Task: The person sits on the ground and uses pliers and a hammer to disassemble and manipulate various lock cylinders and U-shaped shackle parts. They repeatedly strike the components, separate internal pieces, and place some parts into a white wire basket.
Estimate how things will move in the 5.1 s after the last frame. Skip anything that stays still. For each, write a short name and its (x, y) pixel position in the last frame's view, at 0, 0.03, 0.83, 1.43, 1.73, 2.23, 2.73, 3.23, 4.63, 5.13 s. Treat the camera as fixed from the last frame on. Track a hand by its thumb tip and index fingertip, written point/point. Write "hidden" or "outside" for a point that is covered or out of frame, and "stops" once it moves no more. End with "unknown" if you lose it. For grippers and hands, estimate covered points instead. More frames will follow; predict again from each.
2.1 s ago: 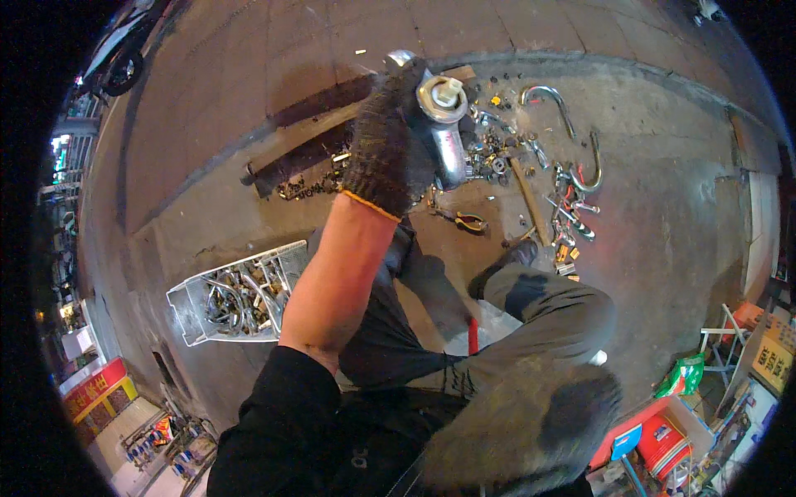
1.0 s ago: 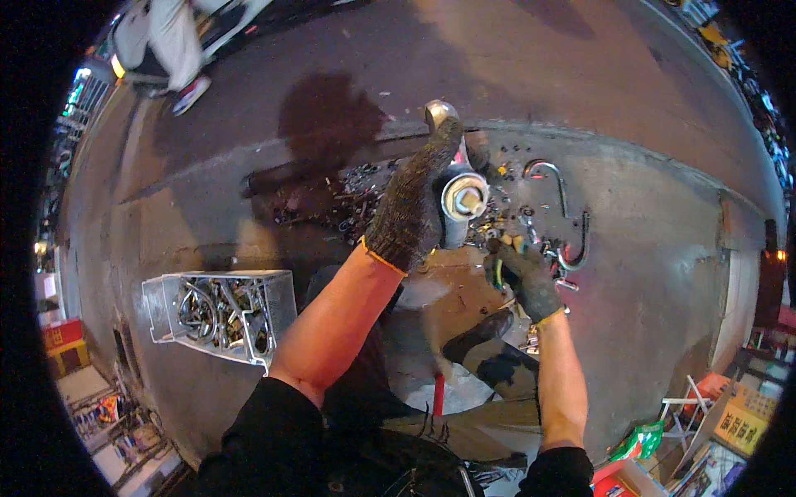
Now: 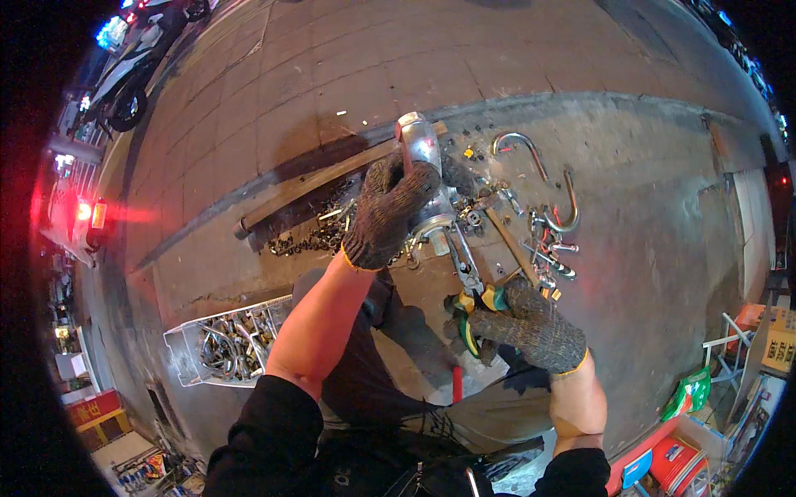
chrome faucet body: (423, 168) (424, 167) (423, 171) (404, 183) (410, 184) (411, 191) (396, 186) (406, 181) (404, 180) (396, 170)
green and yellow pliers: (473, 292) (473, 292) (472, 293) (462, 302) (460, 303) (454, 307) (454, 305) (458, 304) (453, 291) (457, 287)
brass ring nut: (432, 225) (433, 225) (436, 227) hidden hidden hidden (424, 244) (423, 246) (417, 221) (423, 230)
faucet cartridge with white stem: (438, 241) (439, 241) (440, 245) (433, 256) (432, 258) (432, 264) (428, 261) (428, 263) (421, 231) (429, 245)
left hand: (413, 151)/(438, 167) (413, 151)/(438, 167) (439, 184)/(444, 178) (440, 205)/(443, 173) (441, 211)/(443, 182) (437, 213)/(442, 193) (408, 194)/(415, 196) (424, 194)/(436, 194) (385, 151)/(422, 150) (416, 180)/(416, 165)
right hand: (474, 330)/(463, 315) (475, 331)/(463, 317) (475, 323)/(445, 307) (443, 343)/(429, 322) (439, 342)/(429, 323) (436, 344)/(415, 316) (432, 337)/(419, 317) (431, 334)/(428, 312) (445, 314)/(426, 302) (445, 308)/(436, 298)

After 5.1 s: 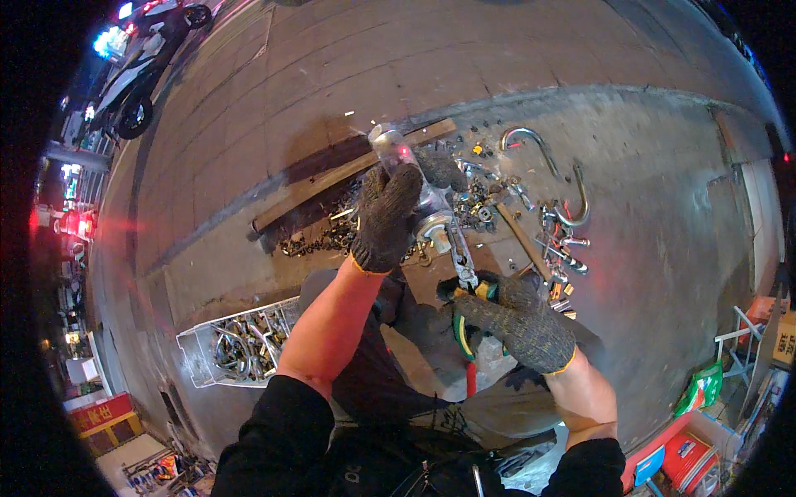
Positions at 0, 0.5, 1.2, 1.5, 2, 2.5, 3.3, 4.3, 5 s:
chrome faucet body: (405, 166) (386, 188) (395, 215) (397, 214) (406, 213) (409, 218) (411, 218) (415, 210) (409, 168)
green and yellow pliers: (469, 281) (465, 302) (455, 317) (455, 314) (456, 313) (453, 314) (448, 309) (446, 302) (489, 252)
brass ring nut: (434, 225) (429, 243) hidden hidden hidden hidden hidden hidden (435, 227)
faucet cartridge with white stem: (440, 240) (433, 259) (429, 279) (428, 279) (428, 278) (425, 281) (418, 279) (417, 273) (445, 233)
left hand: (425, 175)/(425, 161) (421, 211)/(417, 182) (437, 238)/(435, 201) (441, 242)/(443, 206) (447, 239)/(443, 215) (442, 245)/(442, 224) (434, 239)/(434, 222) (433, 230)/(431, 220) (436, 177)/(435, 186)
right hand: (457, 301)/(448, 292) (454, 335)/(431, 320) (431, 349)/(421, 336) (430, 346)/(423, 331) (426, 345)/(422, 327) (428, 337)/(421, 317) (424, 331)/(423, 318) (429, 323)/(429, 309) (501, 281)/(495, 257)

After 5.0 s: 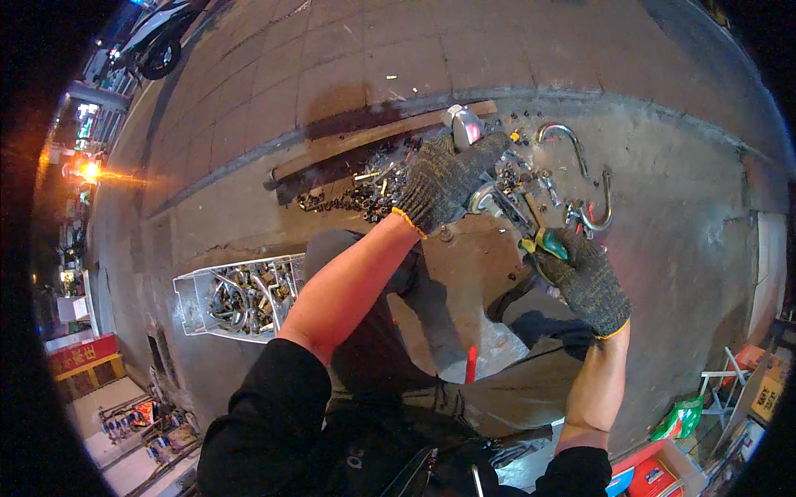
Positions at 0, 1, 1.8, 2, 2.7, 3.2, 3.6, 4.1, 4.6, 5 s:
chrome faucet body: (468, 134) (429, 121) (389, 108) (386, 111) (393, 149) (434, 148) (430, 146) (398, 136) (387, 127) (387, 127)
green and yellow pliers: (532, 234) (512, 246) (480, 237) (476, 242) (476, 278) (476, 271) (485, 265) (490, 255) (480, 265) (477, 269)
brass ring nut: (483, 199) (452, 143) (445, 166) (446, 170) (454, 202) (450, 208) (448, 211) (440, 197) stops
faucet cartridge with white stem: (491, 206) (452, 146) (451, 176) (451, 183) (456, 220) (447, 228) (452, 225) (443, 213) stops
left hand: (495, 149)/(489, 158) (421, 91)/(453, 92) (421, 123)/(451, 109) (414, 124)/(448, 110) (444, 172)/(457, 143) (475, 175)/(478, 174) (471, 169)/(472, 162) (442, 150)/(449, 140) (414, 141)/(449, 129) (420, 145)/(453, 132)
right hand: (538, 264)/(537, 239) (510, 282)/(488, 244) (496, 272)/(460, 255) (486, 283)/(452, 259) (463, 302)/(443, 304) (451, 296)/(454, 282) (468, 298)/(454, 276) (480, 286)/(467, 272) (470, 294)/(444, 277) (472, 298)/(445, 289)

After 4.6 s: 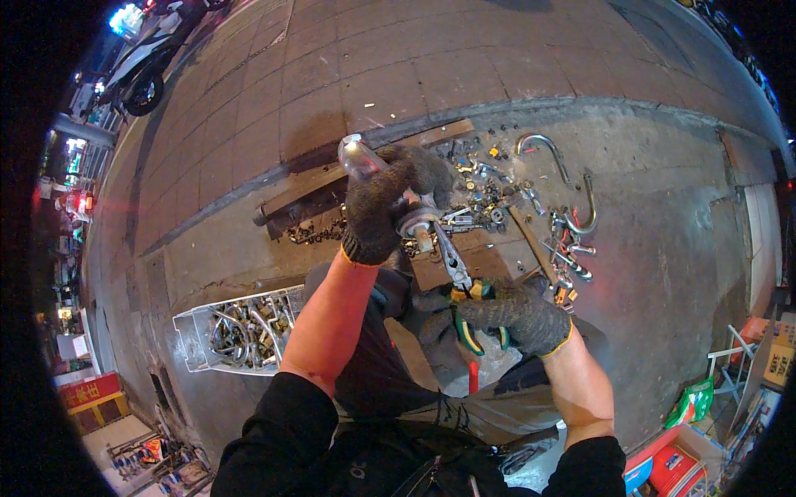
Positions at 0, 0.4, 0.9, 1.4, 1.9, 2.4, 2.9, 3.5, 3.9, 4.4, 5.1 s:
chrome faucet body: (366, 163) (366, 163) (363, 167) (377, 192) (394, 170) (388, 179) (395, 187) (415, 178) (411, 182) (405, 192) (411, 181)
left hand: (393, 174)/(424, 158) (398, 178)/(428, 162) (406, 192)/(419, 159) (432, 206)/(431, 194) (434, 181)/(434, 174) (438, 192)/(442, 177) (446, 196)/(448, 183) (457, 192)/(451, 183) (450, 190)/(451, 187) (445, 193)/(443, 186) (455, 192)/(447, 185)
right hand: (457, 313)/(433, 299) (460, 316)/(435, 310) (462, 311)/(429, 310) (442, 326)/(441, 303) (455, 307)/(453, 288) (455, 313)/(448, 300) (459, 305)/(446, 299) (460, 300)/(459, 281) (469, 289)/(479, 266) (448, 310)/(445, 292) (475, 283)/(476, 258)

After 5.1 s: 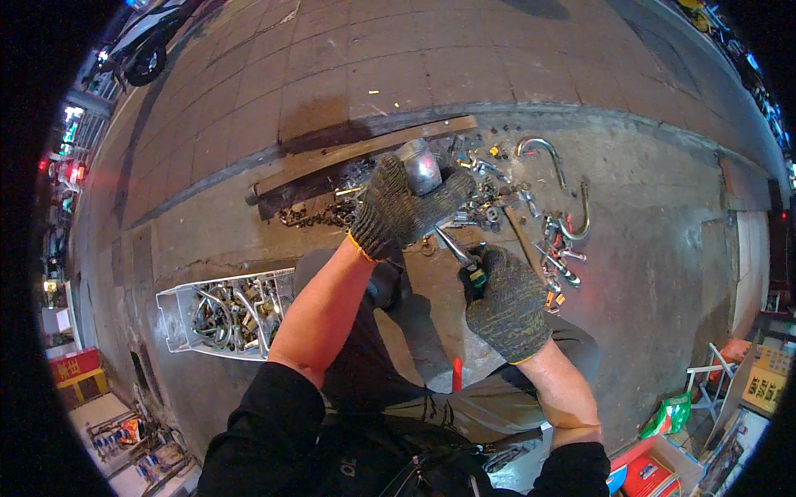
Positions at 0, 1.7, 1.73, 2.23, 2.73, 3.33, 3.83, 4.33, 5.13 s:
chrome faucet body: (422, 171) (419, 178) (415, 176) (413, 176) (412, 180) (415, 176) (421, 159) (440, 202) (421, 204)
green and yellow pliers: (471, 268) (471, 267) (470, 269) (468, 269) (467, 272) (471, 261) (495, 221) (489, 235) (549, 224)
brass ring nut: hidden hidden hidden hidden hidden hidden hidden (469, 229) (537, 219)
left hand: (466, 186)/(458, 179) (452, 187)/(451, 181) (454, 185)/(453, 179) (454, 184)/(454, 176) (453, 184)/(453, 178) (455, 183)/(454, 180) (460, 170)/(453, 174) (461, 181)/(465, 186) (427, 136)/(455, 164)
right hand: (474, 280)/(478, 255) (465, 281)/(462, 263) (462, 288)/(458, 271) (458, 295)/(454, 277) (457, 291)/(456, 276) (481, 274)/(484, 236) (468, 226)/(474, 215) (471, 245)/(483, 210) (571, 224)/(528, 192)

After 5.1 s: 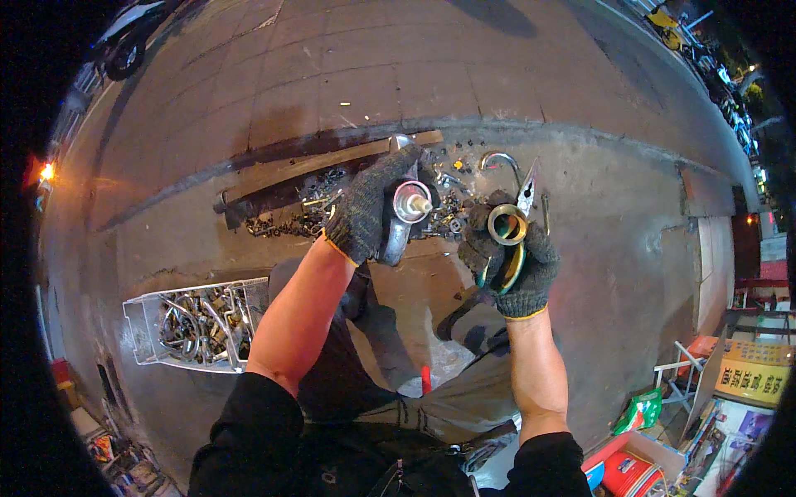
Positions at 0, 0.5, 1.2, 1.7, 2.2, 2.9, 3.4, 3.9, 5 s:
chrome faucet body: (400, 211) (401, 169) (401, 172) (428, 201) (461, 185) (442, 164) (198, 345) (174, 328) hidden
green and yellow pliers: (517, 230) (315, 290) (480, 172) (493, 224) (558, 233) (569, 254) (568, 247) (534, 231) (538, 276)
brass ring nut: (506, 225) (282, 281) hidden hidden hidden hidden hidden hidden hidden
faucet cartridge with white stem: (417, 204) (437, 174) (467, 130) (465, 210) (465, 188) (464, 159) stops
left hand: (409, 148)/(433, 175) (396, 152)/(415, 146) (390, 151)/(391, 129) (426, 146)/(450, 166) (447, 125)/(480, 161) (397, 129)/(427, 137) (180, 327)/(185, 326) (186, 334)/(169, 326) (295, 237)/(297, 229)
right hand: (538, 229)/(498, 201) (288, 291)/(278, 248) (450, 183)/(447, 176) (459, 226)/(470, 204) (539, 231)/(541, 224) (573, 231)/(559, 220) (571, 224)/(552, 211) (534, 199)/(515, 194) (535, 252)/(529, 249)

